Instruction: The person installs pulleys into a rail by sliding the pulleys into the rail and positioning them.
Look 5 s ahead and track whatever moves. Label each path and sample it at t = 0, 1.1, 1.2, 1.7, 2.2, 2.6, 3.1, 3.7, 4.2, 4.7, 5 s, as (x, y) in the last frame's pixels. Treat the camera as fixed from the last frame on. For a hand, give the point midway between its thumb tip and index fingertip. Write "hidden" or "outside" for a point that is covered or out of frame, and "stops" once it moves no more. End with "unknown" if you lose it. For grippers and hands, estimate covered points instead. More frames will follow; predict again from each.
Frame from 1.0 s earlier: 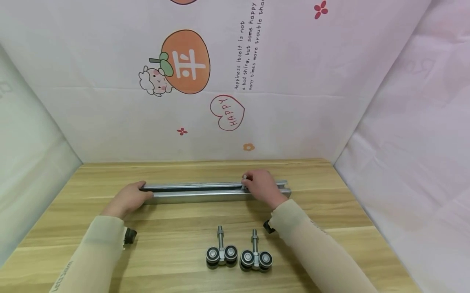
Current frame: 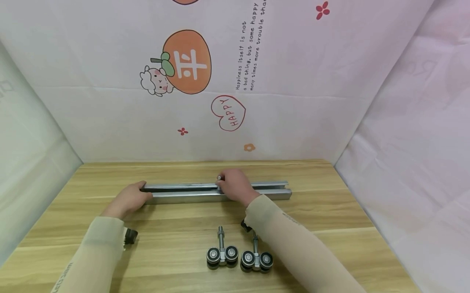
four-wheel metal pulley with bolt: (219, 186) (191, 183) (188, 183) (178, 182) (172, 182) (165, 182) (158, 182) (151, 184) (146, 185) stops
right hand: (221, 183) (193, 184) (190, 185) (180, 184) (173, 183) (167, 183) (161, 182) (157, 186) (153, 190) (164, 188) (191, 191)

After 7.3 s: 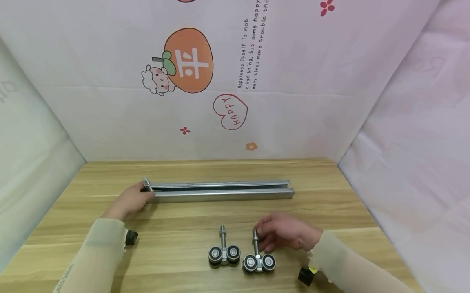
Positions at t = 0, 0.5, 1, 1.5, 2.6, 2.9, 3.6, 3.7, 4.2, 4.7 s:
four-wheel metal pulley with bolt: (258, 258) (257, 258) (258, 258) (260, 256) (257, 227) (256, 227) (257, 225) (259, 224) (269, 223) (282, 216)
right hand: (260, 233) (258, 236) (258, 237) (259, 233) (264, 212) (263, 215) (264, 218) (266, 216) (277, 213) (291, 207)

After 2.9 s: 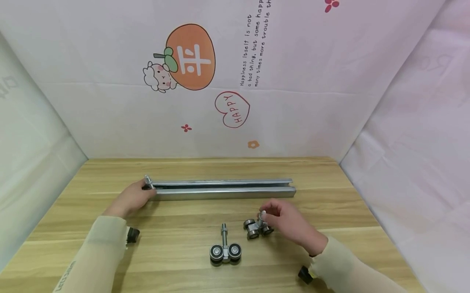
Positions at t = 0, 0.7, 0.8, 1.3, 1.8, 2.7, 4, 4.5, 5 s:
four-wheel metal pulley with bolt: (259, 225) (260, 224) (263, 223) (272, 221) (285, 215) (305, 208) (324, 197) (322, 193) (311, 191)
right hand: (264, 214) (266, 216) (268, 215) (279, 212) (293, 206) (313, 196) (332, 186) (330, 182) (320, 179)

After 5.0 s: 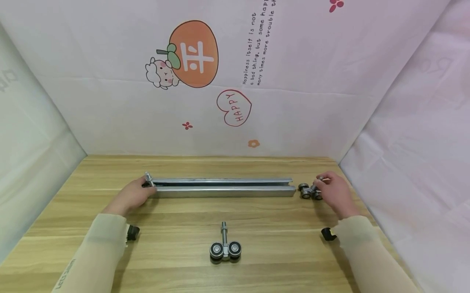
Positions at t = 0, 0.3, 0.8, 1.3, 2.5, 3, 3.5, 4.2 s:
four-wheel metal pulley with bolt: (311, 190) (306, 189) (304, 190) (304, 189) (290, 184) stops
right hand: (320, 179) (314, 179) (312, 178) (312, 178) (296, 175) stops

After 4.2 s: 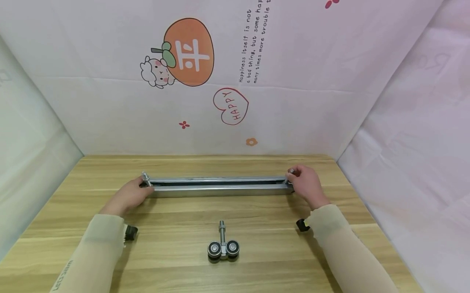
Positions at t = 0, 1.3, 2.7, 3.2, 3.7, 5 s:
four-wheel metal pulley with bolt: (286, 182) (255, 181) (227, 182) (221, 181) stops
right hand: (292, 173) (258, 176) (229, 177) (223, 177) (222, 177) (229, 206)

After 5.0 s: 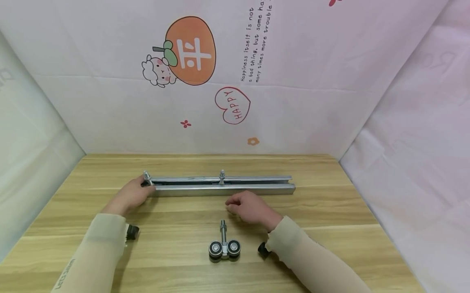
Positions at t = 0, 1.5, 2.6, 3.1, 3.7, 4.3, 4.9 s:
four-wheel metal pulley with bolt: (224, 246) (224, 246) (223, 244) (223, 239) (224, 237) (222, 241) (238, 235)
right hand: (231, 205) (227, 225) (223, 222) (224, 215) (224, 221) (225, 234) (241, 227)

